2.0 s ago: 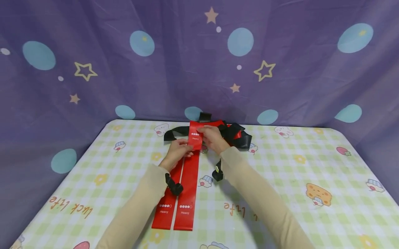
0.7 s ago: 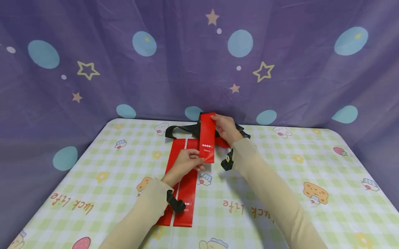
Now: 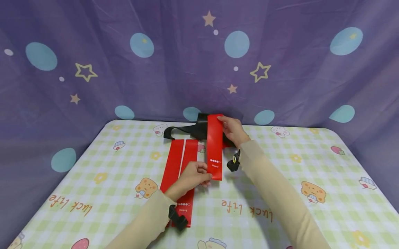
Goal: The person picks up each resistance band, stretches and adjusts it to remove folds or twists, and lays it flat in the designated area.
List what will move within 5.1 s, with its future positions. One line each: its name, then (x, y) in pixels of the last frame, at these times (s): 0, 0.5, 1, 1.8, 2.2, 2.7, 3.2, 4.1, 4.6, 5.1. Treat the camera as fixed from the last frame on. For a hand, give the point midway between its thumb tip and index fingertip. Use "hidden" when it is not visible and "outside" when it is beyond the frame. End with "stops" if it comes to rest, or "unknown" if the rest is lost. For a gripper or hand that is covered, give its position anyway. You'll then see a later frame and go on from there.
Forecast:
red resistance band: (214, 142) (216, 151) (213, 160) (205, 176) (204, 184) stops
left hand: (207, 174) (205, 190) (201, 201) (192, 220) (195, 223) (194, 229) (198, 228) (191, 232) (195, 225) (198, 204)
right hand: (214, 116) (216, 118) (214, 121) (206, 131) (203, 141) (203, 144) (204, 140) (205, 140) (208, 138) (212, 135)

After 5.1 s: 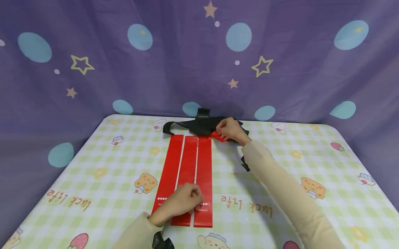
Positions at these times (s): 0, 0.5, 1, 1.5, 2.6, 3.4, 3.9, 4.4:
black resistance band: (242, 129) (234, 134) (232, 130) (233, 128) (244, 122) (251, 123) (250, 127) (251, 131)
left hand: (198, 200) (199, 187) (207, 181) (215, 179) (224, 153) (235, 145) (239, 138) (242, 147)
right hand: (212, 131) (222, 129) (229, 134) (228, 141) (245, 119) (254, 112) (253, 116) (252, 119)

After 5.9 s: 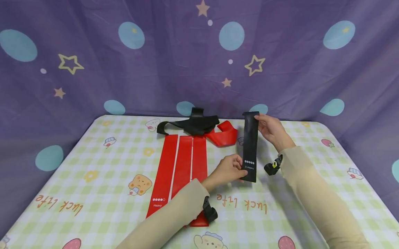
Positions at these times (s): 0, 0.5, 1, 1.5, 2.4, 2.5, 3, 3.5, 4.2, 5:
black resistance band: (251, 143) (250, 151) (247, 160) (240, 171) (221, 183) (221, 182) (215, 170) (220, 171) stops
red resistance band: (224, 136) (224, 136) (224, 136) (224, 136) (224, 136) (224, 136) (224, 136) (224, 136) (224, 136) (209, 124)
left hand: (241, 170) (239, 185) (235, 191) (222, 195) (200, 209) (198, 207) (200, 198) (213, 205) (214, 210) (215, 208)
right hand: (252, 115) (253, 115) (254, 121) (248, 136) (229, 149) (227, 148) (221, 135) (219, 132) (211, 135) (210, 129)

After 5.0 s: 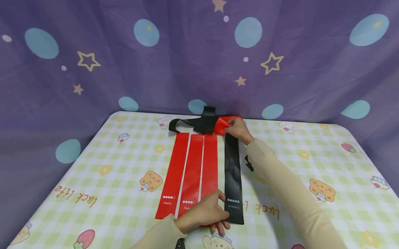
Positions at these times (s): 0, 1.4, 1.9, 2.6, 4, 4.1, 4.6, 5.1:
red resistance band: (223, 124) (229, 124) (229, 123) (230, 129) (237, 134) (238, 132) (235, 132) (244, 127)
left hand: (225, 209) (223, 201) (223, 201) (224, 168) (220, 140) (219, 139) (222, 130) (231, 113)
right hand: (222, 129) (227, 127) (228, 125) (230, 122) (229, 138) (229, 139) (228, 137) (232, 137)

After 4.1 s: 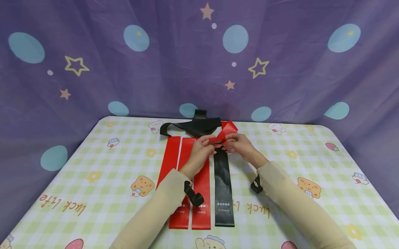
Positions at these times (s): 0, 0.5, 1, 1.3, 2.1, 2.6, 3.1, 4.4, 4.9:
red resistance band: (226, 133) (221, 133) (230, 127) (229, 127) (214, 121) (214, 127) (213, 134) (218, 139) (219, 137)
left hand: (210, 141) (213, 132) (221, 116) (217, 109) (189, 103) (181, 107) (174, 113) (175, 131) (173, 132)
right hand: (220, 141) (219, 140) (223, 139) (226, 140) (233, 145) (238, 146) (241, 148) (254, 143) (255, 144)

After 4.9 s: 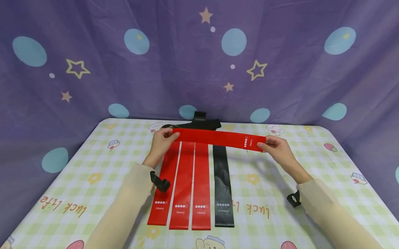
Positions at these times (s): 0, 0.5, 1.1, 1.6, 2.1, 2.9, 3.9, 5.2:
red resistance band: (218, 138) (218, 144) (223, 156) (229, 167) (235, 174) (237, 178) stops
left hand: (173, 133) (179, 121) (201, 117) (217, 125) (223, 135) (224, 139) (226, 141) (209, 131)
right hand: (254, 145) (249, 163) (241, 188) (235, 208) (241, 216) (241, 225) (246, 228) (244, 202)

